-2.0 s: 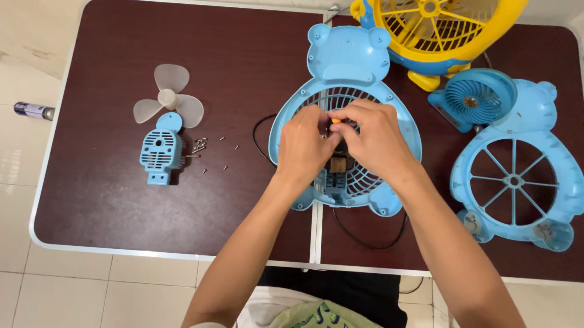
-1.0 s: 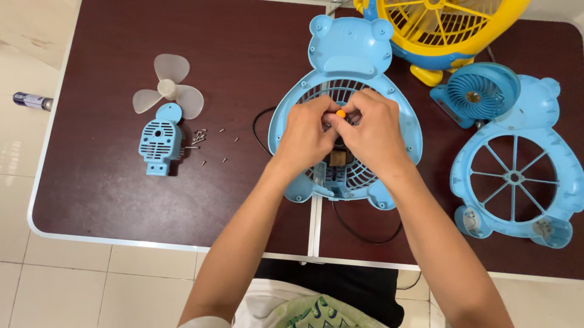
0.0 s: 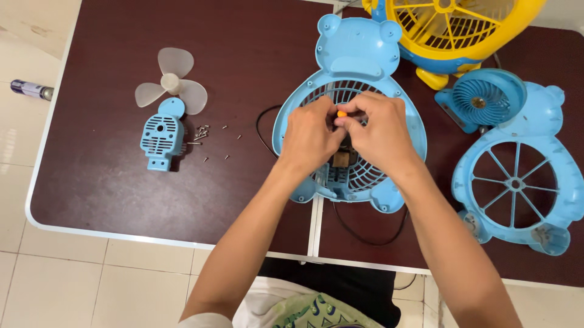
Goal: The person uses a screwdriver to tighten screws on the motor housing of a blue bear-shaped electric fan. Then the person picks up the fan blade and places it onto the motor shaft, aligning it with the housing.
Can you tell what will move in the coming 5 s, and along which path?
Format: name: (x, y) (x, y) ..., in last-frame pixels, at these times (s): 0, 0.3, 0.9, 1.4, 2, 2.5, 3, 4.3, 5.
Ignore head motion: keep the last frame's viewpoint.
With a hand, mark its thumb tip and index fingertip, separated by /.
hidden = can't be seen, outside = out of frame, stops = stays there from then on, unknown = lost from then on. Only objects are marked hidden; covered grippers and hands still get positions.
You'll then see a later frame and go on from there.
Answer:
orange and black screwdriver: (341, 116) (336, 119) (340, 115) (338, 115) (336, 116) (338, 118) (339, 120) (339, 126) (284, 135)
left hand: (343, 123)/(334, 114) (333, 129)/(330, 119) (339, 124)/(334, 116) (337, 126)/(337, 115) (336, 130)/(332, 123) (330, 129)/(327, 128) (328, 133)/(329, 131) (339, 140)/(338, 131) (267, 138)/(276, 119)
right hand: (338, 119)/(341, 108) (331, 121)/(338, 112) (339, 120)/(334, 105) (334, 119)/(338, 107) (331, 123)/(331, 109) (330, 122)/(343, 114) (328, 123)/(345, 119) (354, 147)/(344, 133) (284, 149)/(286, 126)

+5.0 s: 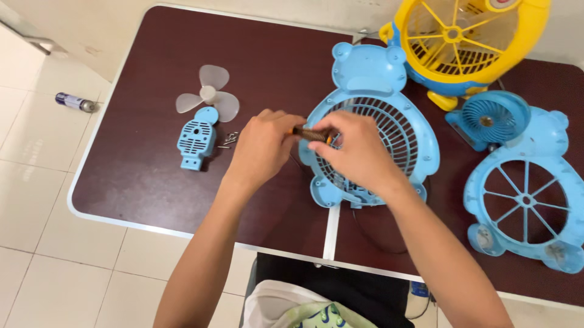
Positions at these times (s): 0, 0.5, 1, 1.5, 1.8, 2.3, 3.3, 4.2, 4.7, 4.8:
orange and black screwdriver: (312, 135) (265, 162) (267, 164) (259, 167) hidden hidden (256, 153) (239, 134) (237, 130) (246, 128)
left hand: (296, 137)/(306, 121) (259, 166)/(264, 157) (257, 169)/(265, 158) (253, 165)/(254, 144) (232, 156)/(209, 119) (231, 155)/(203, 121) (247, 158)/(246, 141) (231, 149)/(228, 146) (245, 148)/(232, 133) (253, 151)/(243, 128)
right hand: (311, 147)/(314, 128) (280, 172)/(277, 164) (285, 174)/(279, 165) (269, 169)/(273, 155) (244, 162)/(241, 130) (236, 156)/(232, 126) (263, 157)/(266, 150) (272, 159)/(271, 154) (266, 137)/(260, 127) (269, 131)/(262, 121)

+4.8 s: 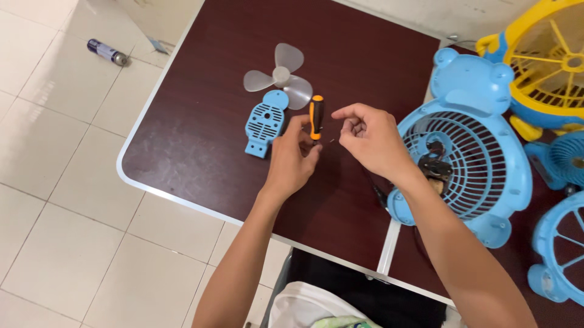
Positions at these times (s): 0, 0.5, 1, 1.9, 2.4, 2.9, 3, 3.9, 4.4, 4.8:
orange and black screwdriver: (316, 122) (377, 121) (424, 122) (438, 121) (439, 120) (439, 119) (439, 118) (444, 126) (449, 145) (449, 151)
left hand: (318, 149)/(312, 122) (370, 152)/(369, 80) (433, 143)/(431, 87) (445, 139)/(443, 90) (447, 138)/(444, 91) (448, 138)/(444, 90) (447, 138)/(444, 90) (444, 138)/(450, 105) (439, 152)/(455, 135) (424, 160)/(445, 142)
right hand: (343, 131)/(336, 118) (422, 137)/(420, 130) (457, 144)/(456, 138) (443, 157)/(436, 153) (434, 156)/(433, 153) (435, 155)/(432, 152) (435, 159)/(432, 157) (445, 157)/(436, 149) (450, 162)/(438, 144) (444, 163)/(435, 149)

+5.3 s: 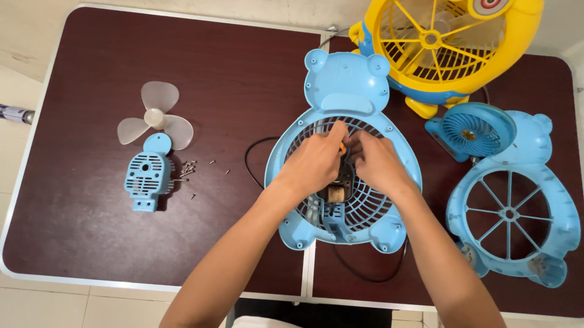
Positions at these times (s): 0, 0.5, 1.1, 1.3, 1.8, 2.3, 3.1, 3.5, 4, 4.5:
orange and black screwdriver: (343, 148) (348, 152) (346, 147) (344, 146) (344, 144) (342, 139) (343, 140) (343, 140) (339, 135) (336, 135)
left hand: (336, 153)/(341, 136) (333, 159)/(341, 144) (339, 153)/(338, 142) (340, 152)/(338, 141) (344, 151)/(340, 139) (345, 148)/(340, 132) (344, 149)/(339, 134) (344, 149)/(339, 134) (344, 142)/(337, 128) (341, 143)/(333, 128)
right hand: (362, 158)/(350, 143) (362, 159)/(349, 145) (361, 159)/(349, 145) (361, 159)/(349, 145) (362, 159)/(349, 147) (361, 158)/(350, 147) (353, 154)/(346, 147) (349, 159)/(348, 149) (344, 155)/(354, 149) (352, 152)/(350, 147)

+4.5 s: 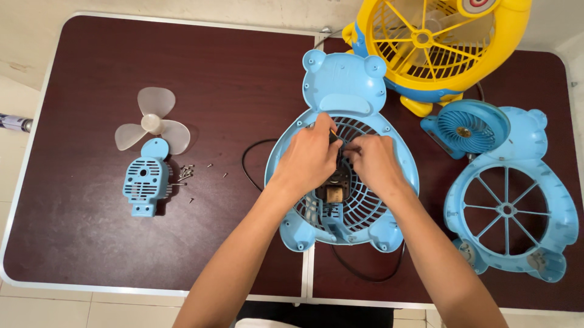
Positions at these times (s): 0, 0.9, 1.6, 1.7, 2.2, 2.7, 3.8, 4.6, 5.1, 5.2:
orange and black screwdriver: (333, 136) (341, 142) (342, 145) (341, 145) (343, 151) (347, 154) (330, 149) (334, 147) stops
left hand: (338, 144)/(330, 129) (338, 148)/(336, 137) (333, 149)/(336, 137) (335, 149)/(334, 138) (334, 156)/(334, 148) (335, 160)/(338, 150) (324, 152)/(327, 141) (323, 151)/(330, 141) (327, 153)/(332, 141) (329, 155)/(333, 143)

